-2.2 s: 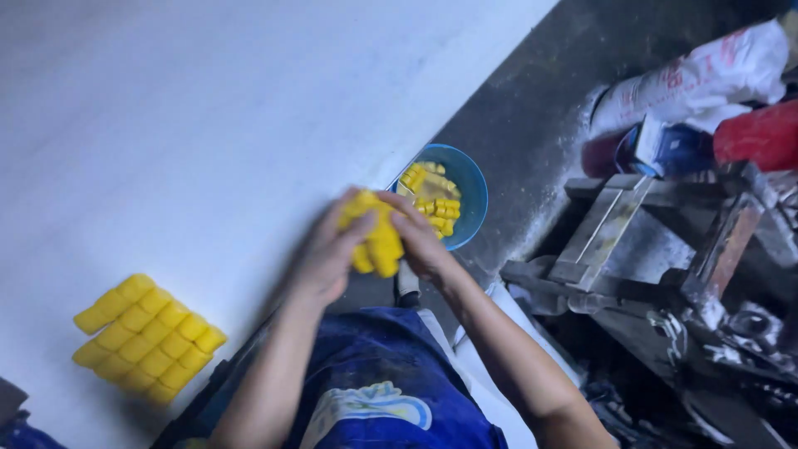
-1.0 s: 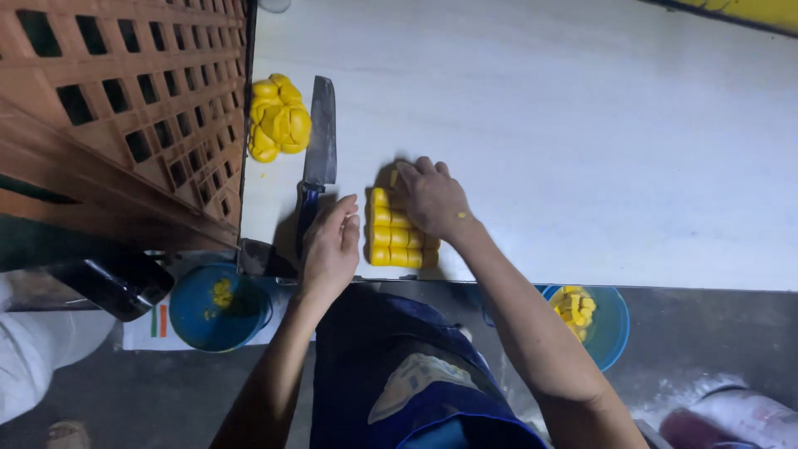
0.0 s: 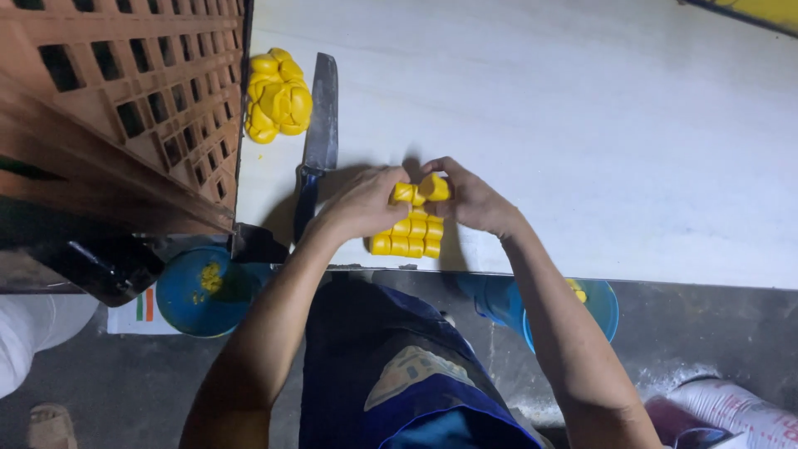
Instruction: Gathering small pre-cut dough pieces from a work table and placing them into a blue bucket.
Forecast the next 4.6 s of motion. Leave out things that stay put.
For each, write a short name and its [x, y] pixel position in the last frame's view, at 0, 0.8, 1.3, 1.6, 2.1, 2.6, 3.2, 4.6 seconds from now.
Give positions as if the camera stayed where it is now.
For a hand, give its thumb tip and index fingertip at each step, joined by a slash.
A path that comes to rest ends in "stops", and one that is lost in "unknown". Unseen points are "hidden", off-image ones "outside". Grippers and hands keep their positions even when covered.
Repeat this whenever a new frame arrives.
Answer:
blue bucket with handle: [576, 314] [576, 314] [576, 314] [576, 314] [576, 314] [576, 314] [576, 314] [602, 323]
bunch of yellow dough pieces: [409, 218] [411, 217] [408, 221] [411, 228] [400, 227] [418, 268] [580, 354] hidden
left hand: [409, 208]/[409, 184] [387, 183]/[390, 167] [403, 230]/[395, 201] [406, 249]/[410, 203] [373, 210]/[360, 187] [407, 273]/[402, 251] [591, 361]/[583, 338] [791, 293]/outside
right hand: [421, 210]/[419, 172] [436, 205]/[437, 182] [409, 238]/[411, 199] [419, 248]/[417, 213] [438, 234]/[442, 212] [444, 272]/[430, 250] [605, 364]/[592, 350] [611, 332]/[597, 330]

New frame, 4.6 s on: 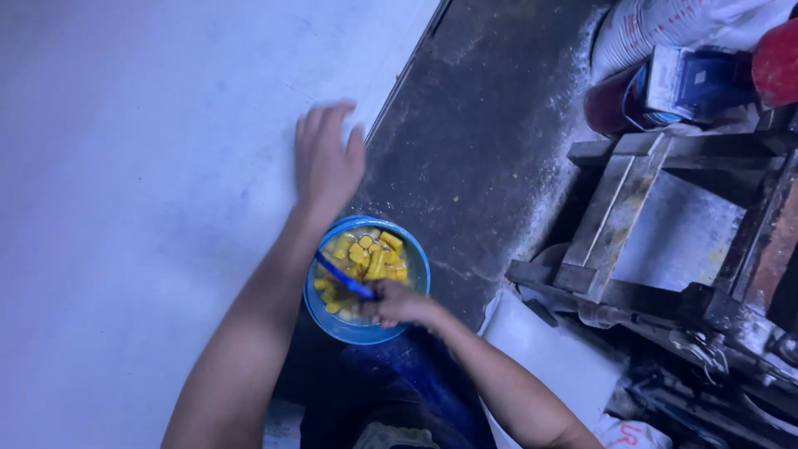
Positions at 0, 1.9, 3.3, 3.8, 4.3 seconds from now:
blue bucket with handle: [367, 279] outside outside outside outside
right hand: [356, 310]/[359, 306] outside outside outside outside

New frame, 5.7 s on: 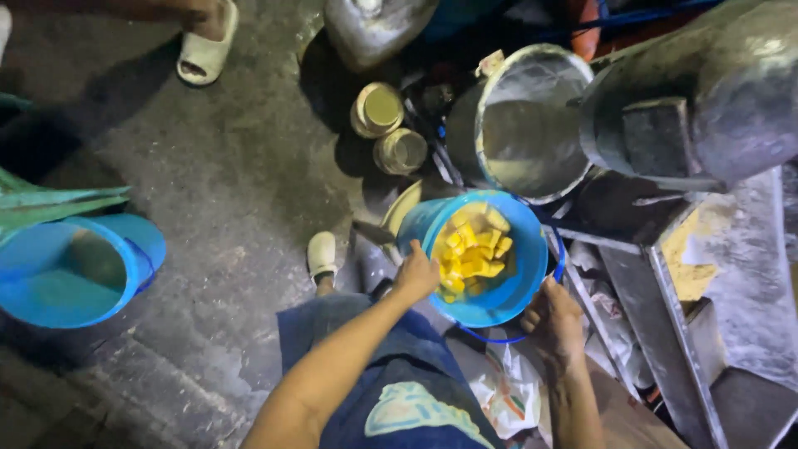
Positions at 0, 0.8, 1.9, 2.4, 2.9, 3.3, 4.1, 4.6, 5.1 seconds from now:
blue bucket with handle: [480, 258] [519, 266] [542, 275] [548, 262] stops
left hand: [437, 260]/[416, 243] [414, 227]/[404, 225] [446, 268]/[430, 267] [485, 246]/[459, 230] [563, 308]/[525, 246] [476, 224]/[448, 214] [490, 238]/[462, 224] [475, 239]/[461, 225] [476, 229]/[465, 234]
right hand: [549, 275]/[550, 301] [529, 264]/[518, 261] [547, 275]/[561, 259] [472, 206]/[470, 181] [305, 147]/[284, 114] [328, 152]/[315, 124] [488, 233]/[483, 226] [488, 233]/[492, 208] [495, 235]/[501, 229]

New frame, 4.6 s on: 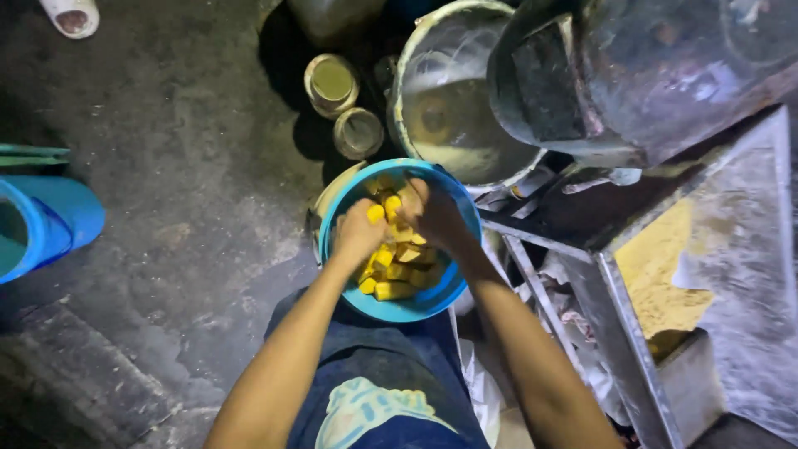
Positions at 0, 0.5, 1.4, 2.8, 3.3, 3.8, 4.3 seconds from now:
left hand: [379, 217]/[369, 201] [397, 210]/[391, 217] [397, 217]/[380, 215] [387, 238]/[393, 224] [380, 238]/[386, 219] [407, 213]/[393, 209] [397, 222]/[394, 215]
right hand: [397, 212]/[405, 184] [406, 216]/[423, 212] [386, 220]/[414, 206] [390, 257]/[400, 210] [408, 249]/[405, 220] [402, 225]/[406, 204] [423, 226]/[421, 224]

